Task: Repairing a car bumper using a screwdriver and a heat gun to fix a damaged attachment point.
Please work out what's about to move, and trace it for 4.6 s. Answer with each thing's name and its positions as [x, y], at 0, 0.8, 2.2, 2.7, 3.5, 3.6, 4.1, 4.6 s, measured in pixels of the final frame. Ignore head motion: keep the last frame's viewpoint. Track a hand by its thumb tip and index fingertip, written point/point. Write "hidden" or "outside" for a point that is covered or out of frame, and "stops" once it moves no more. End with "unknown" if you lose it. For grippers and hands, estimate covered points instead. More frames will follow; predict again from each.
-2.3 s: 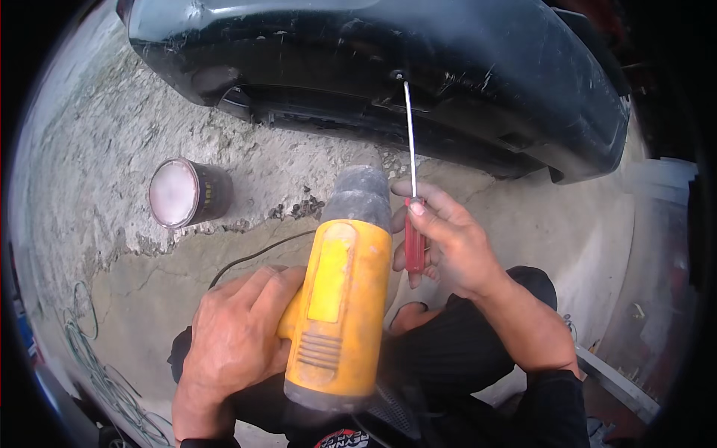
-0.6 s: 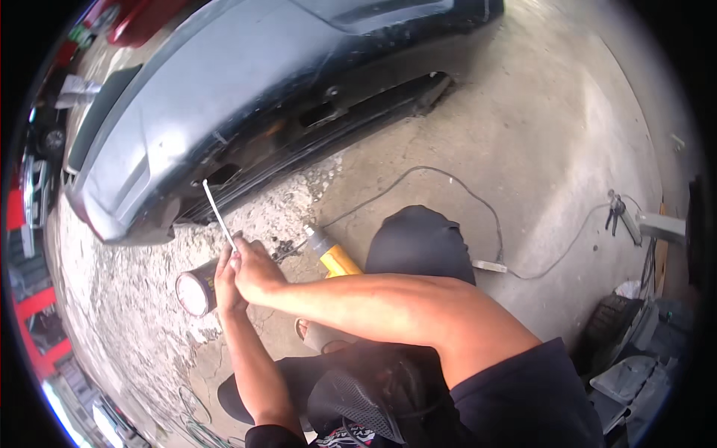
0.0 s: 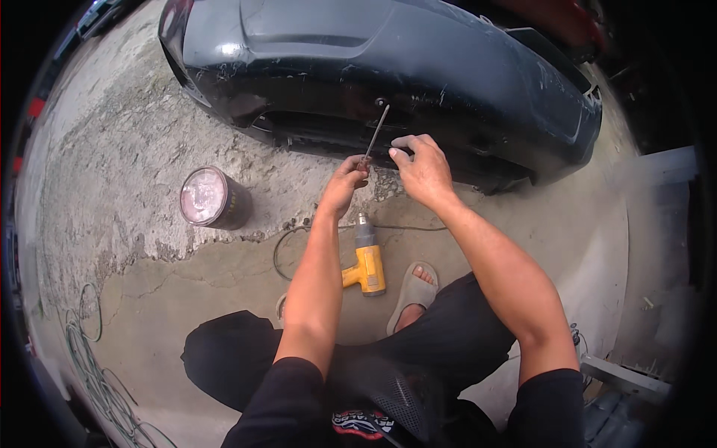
red-handled screwdriver: [369, 152] [387, 147] [375, 135] [382, 135] [386, 135] [388, 133] [388, 126] [391, 124]
black car bumper: [381, 90] [381, 90] [381, 90] [381, 90] [393, 97] [395, 96] [394, 89] [392, 89]
left hand: [365, 171]/[370, 160] [386, 145]/[381, 158] [374, 135]/[365, 147] [380, 136]/[375, 148] [384, 136]/[379, 147] [384, 135]/[380, 148] [385, 126]/[381, 142] [386, 126]/[383, 143]
right hand: [395, 150]/[398, 144] [397, 123]/[415, 57] [427, 119]/[431, 65] [431, 120]/[434, 68] [424, 108]/[435, 67] [425, 106]/[437, 66] [431, 105]/[442, 64] [432, 106]/[439, 65]

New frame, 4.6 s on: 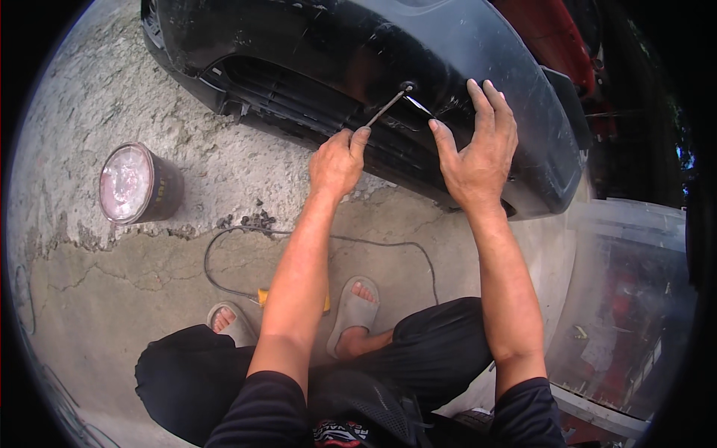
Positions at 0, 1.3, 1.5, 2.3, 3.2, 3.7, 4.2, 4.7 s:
red-handled screwdriver: [369, 124] [359, 125] [359, 122] [342, 123] [352, 126] [362, 131] [360, 130] [365, 123]
left hand: [364, 127]/[352, 143] [357, 128]/[345, 142] [356, 127]/[344, 141] [341, 129]/[337, 135] [349, 132]/[343, 144] [364, 150]/[362, 145] [361, 146]/[362, 142] [361, 127]/[354, 139]
right hand: [439, 124]/[471, 82] [378, 136]/[387, 112] [376, 143]/[386, 117] [373, 127]/[366, 119] [378, 120]/[367, 121] [381, 122]/[369, 125] [383, 121]/[369, 121] [386, 129]/[392, 113]

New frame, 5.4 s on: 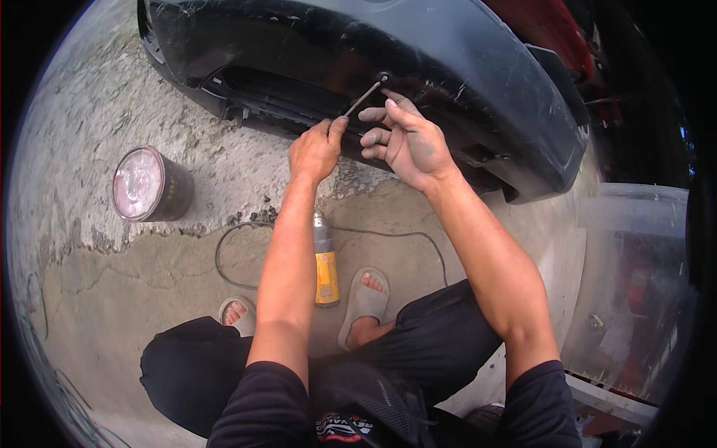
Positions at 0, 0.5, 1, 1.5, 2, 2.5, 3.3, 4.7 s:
red-handled screwdriver: [346, 114] [352, 115] [351, 116] [338, 116] [331, 117] [334, 117] [342, 119] [341, 118]
right hand: [394, 101]/[377, 91] [404, 97]/[383, 93] [377, 120]/[385, 106] [362, 198]/[359, 165] [370, 198]/[369, 169] unknown

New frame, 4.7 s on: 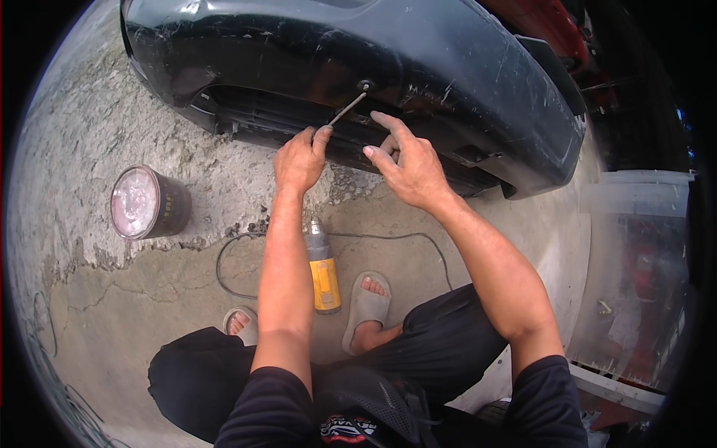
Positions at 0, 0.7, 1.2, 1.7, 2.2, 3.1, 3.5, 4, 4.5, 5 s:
red-handled screwdriver: [330, 124] [340, 124] [345, 126] [347, 126] [338, 121] [335, 125] [339, 127] [341, 134] [360, 130] [368, 126]
left hand: [326, 125]/[317, 136] [336, 126]/[329, 141] [341, 129]/[334, 148] [343, 130]/[337, 149] [332, 125]/[325, 139] [331, 129]/[323, 139] [335, 130]/[327, 141] [339, 136]/[329, 151] [360, 133]/[354, 139] [364, 126]/[356, 150]
right hand: [371, 154]/[378, 118] [372, 156]/[382, 116] [362, 118]/[371, 105] [364, 121]/[379, 101] [377, 125]/[383, 117] [406, 110]/[429, 109] [403, 109]/[439, 56] [404, 103]/[434, 58] [405, 107]/[434, 59] [411, 106]/[434, 57]

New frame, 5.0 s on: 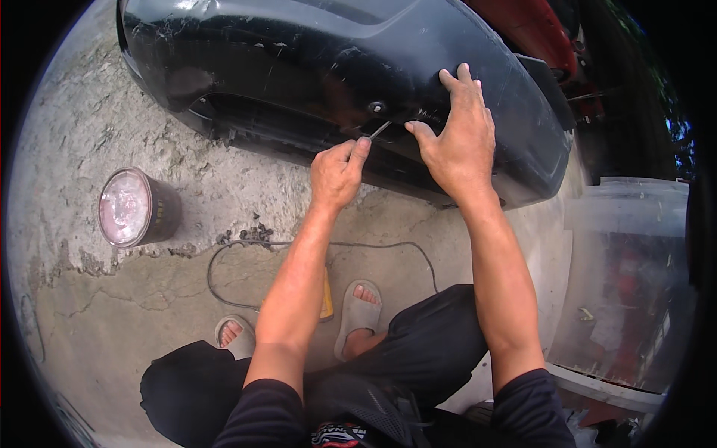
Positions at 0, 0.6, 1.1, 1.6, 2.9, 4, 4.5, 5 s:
red-handled screwdriver: [370, 138] [366, 138] [398, 195] [390, 189] [400, 192] [402, 197] stops
left hand: [367, 138]/[356, 161] [365, 143]/[355, 165] [391, 198]/[394, 223] [386, 194]/[391, 226] [398, 191]/[403, 231] [401, 195]/[407, 236] [399, 196]/[407, 235] [402, 194]/[413, 233]
right hand: [417, 122]/[446, 76] [424, 120]/[444, 79] [457, 41]/[478, 25] outside outside outside unknown

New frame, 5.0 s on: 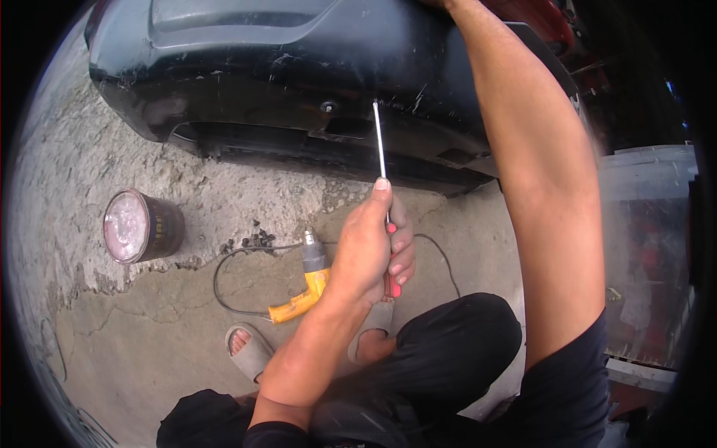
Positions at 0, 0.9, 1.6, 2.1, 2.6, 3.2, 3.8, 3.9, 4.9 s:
red-handled screwdriver: [383, 180] [389, 195] [386, 192] [387, 176] [384, 190] [385, 185] [337, 170] [331, 166] [309, 142]
black car bumper: [330, 85] [332, 87] [336, 89] [338, 89] [335, 93] [335, 93] [333, 98] [331, 98] [323, 103]
left hand: [380, 179]/[397, 221] [387, 193]/[403, 232] [383, 189]/[398, 231] [383, 172]/[397, 220] [380, 190]/[399, 232] [382, 180]/[398, 227] [335, 179]/[345, 200] [331, 174]/[338, 192] [331, 134]/[328, 151]

